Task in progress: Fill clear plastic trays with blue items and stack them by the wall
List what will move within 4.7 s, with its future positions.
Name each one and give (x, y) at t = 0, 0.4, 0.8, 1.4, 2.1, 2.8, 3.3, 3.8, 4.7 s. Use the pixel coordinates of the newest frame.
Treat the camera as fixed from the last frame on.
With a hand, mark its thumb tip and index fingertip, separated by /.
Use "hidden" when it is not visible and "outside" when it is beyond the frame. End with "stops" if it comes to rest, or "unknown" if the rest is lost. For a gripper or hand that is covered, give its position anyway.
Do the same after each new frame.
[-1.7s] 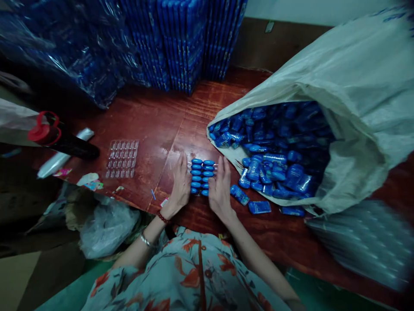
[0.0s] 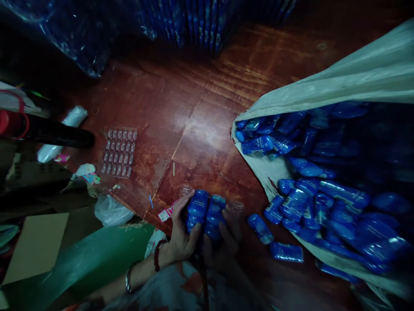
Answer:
clear tray with blue items: (206, 216) (206, 226) (200, 218) (195, 218) (197, 211) (195, 222) (199, 236) stops
small blue packet: hidden hidden hidden hidden hidden hidden hidden (176, 173) (186, 176)
small blue packet: hidden hidden hidden hidden hidden hidden hidden (249, 195) (235, 185)
left hand: (198, 221)/(188, 197) (194, 214)/(196, 192) (225, 237)/(230, 214) (223, 234)/(228, 213) (222, 236)/(227, 216) (228, 239)/(233, 210) (258, 147)/(274, 140) (176, 175)/(181, 171) (182, 180)/(188, 180)
right hand: (209, 231)/(220, 219) (232, 211)/(230, 188) (194, 185)/(194, 184) (201, 173)/(199, 159) (198, 180)/(204, 182) (242, 163)/(240, 159) (272, 149)/(274, 133) (256, 200)/(253, 186) (237, 192)/(231, 186)

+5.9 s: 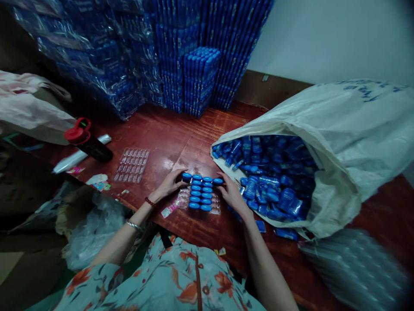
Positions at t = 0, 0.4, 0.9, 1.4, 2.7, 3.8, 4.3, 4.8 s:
small blue packet: (187, 176) (189, 167) (189, 168) stops
small blue packet: (218, 181) (219, 173) (219, 176) hidden hidden (222, 177) stops
small blue packet: hidden hidden hidden hidden hidden (226, 152) (183, 178) (190, 183)
small blue packet: hidden hidden hidden hidden hidden (236, 188) (217, 181) (216, 182)
left hand: (186, 181)/(188, 171) (191, 172)/(191, 171) (189, 174)/(190, 173) (208, 179)/(211, 167) (213, 181)/(213, 170) (223, 157)/(227, 153) (180, 181)/(184, 177) (185, 181)/(193, 180)
right hand: (218, 185)/(215, 173) (219, 178)/(218, 173) (218, 179)/(217, 177) (215, 178)/(211, 173) (222, 179)/(214, 173) (237, 189)/(235, 184) (223, 185)/(213, 183) (220, 186)/(213, 185)

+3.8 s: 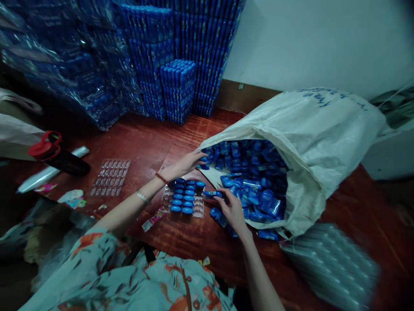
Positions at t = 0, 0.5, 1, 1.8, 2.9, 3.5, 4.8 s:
small blue packet: (204, 159) (163, 188) (169, 192) (179, 199) stops
small blue packet: (213, 194) (196, 188) (195, 189) (212, 209) stops
left hand: (201, 164)/(205, 160) (159, 191)/(164, 187) (165, 191)/(173, 189) (163, 189)/(165, 180) (172, 185)/(179, 185) (170, 192)/(173, 180) (172, 214)/(185, 205)
right hand: (216, 195)/(214, 190) (203, 191)/(194, 190) (201, 193)/(194, 192) (254, 181)/(268, 175) (196, 173)/(190, 166) (187, 175)/(183, 175) (218, 223)/(205, 212)

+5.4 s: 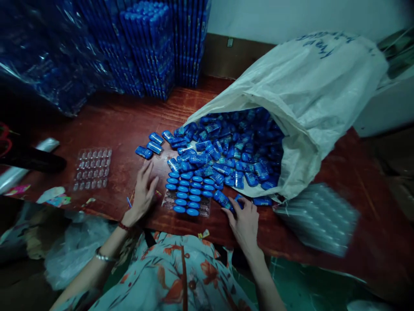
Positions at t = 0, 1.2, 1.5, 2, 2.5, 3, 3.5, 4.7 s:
left hand: (156, 179)/(152, 163) (158, 202)/(163, 195) (161, 199)/(170, 194) (161, 196)/(166, 197) (162, 207)/(172, 201) (165, 199)/(173, 196) (161, 154)/(160, 146) (147, 202)/(139, 195)
right hand: (228, 207)/(230, 198) (213, 207)/(205, 200) (214, 206)/(204, 200) (211, 207)/(203, 200) (209, 207)/(203, 200) (208, 207)/(203, 199) (217, 180)/(216, 172) (212, 224)/(207, 215)

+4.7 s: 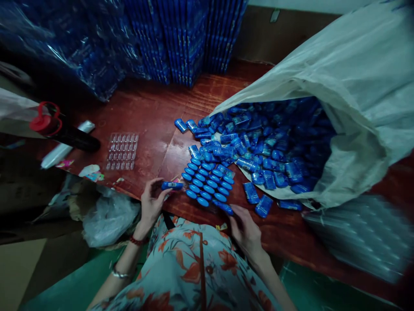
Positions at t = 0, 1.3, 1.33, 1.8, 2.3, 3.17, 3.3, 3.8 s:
small blue packet: (172, 185) hidden hidden hidden (182, 184) stops
small blue packet: (223, 206) (219, 195) (219, 195) (218, 200) stops
small blue packet: (180, 125) (180, 125) (180, 125) (180, 125) (178, 123) (161, 160) (159, 186) (175, 185)
small blue packet: (251, 193) (251, 193) (251, 193) (251, 193) (247, 193) (242, 193) (246, 190) (232, 213)
left hand: (169, 188)/(162, 180) (174, 184)/(184, 181) (173, 184)/(184, 181) (182, 195)/(189, 195) (180, 129)/(180, 130) (160, 161)/(156, 155) (157, 187)/(155, 182) (165, 194)/(175, 187)
right hand: (233, 218)/(229, 209) (222, 208)/(213, 204) (222, 207)/(213, 204) (223, 205)/(213, 203) (240, 186)/(233, 180) (242, 195)/(245, 192) (243, 194)/(249, 180) (232, 215)/(237, 207)

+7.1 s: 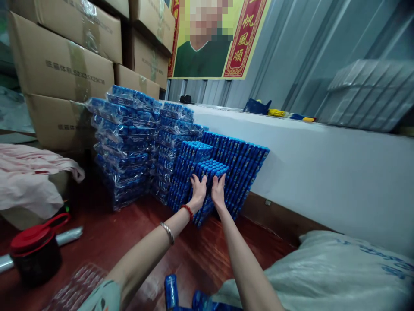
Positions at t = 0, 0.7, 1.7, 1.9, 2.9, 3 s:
empty clear plastic tray: (76, 289) (76, 289) outside outside hidden hidden
left hand: (204, 174)/(191, 173) (187, 199)/(181, 187) unknown
right hand: (215, 176)/(223, 173) (221, 215)/(224, 204) outside outside outside outside

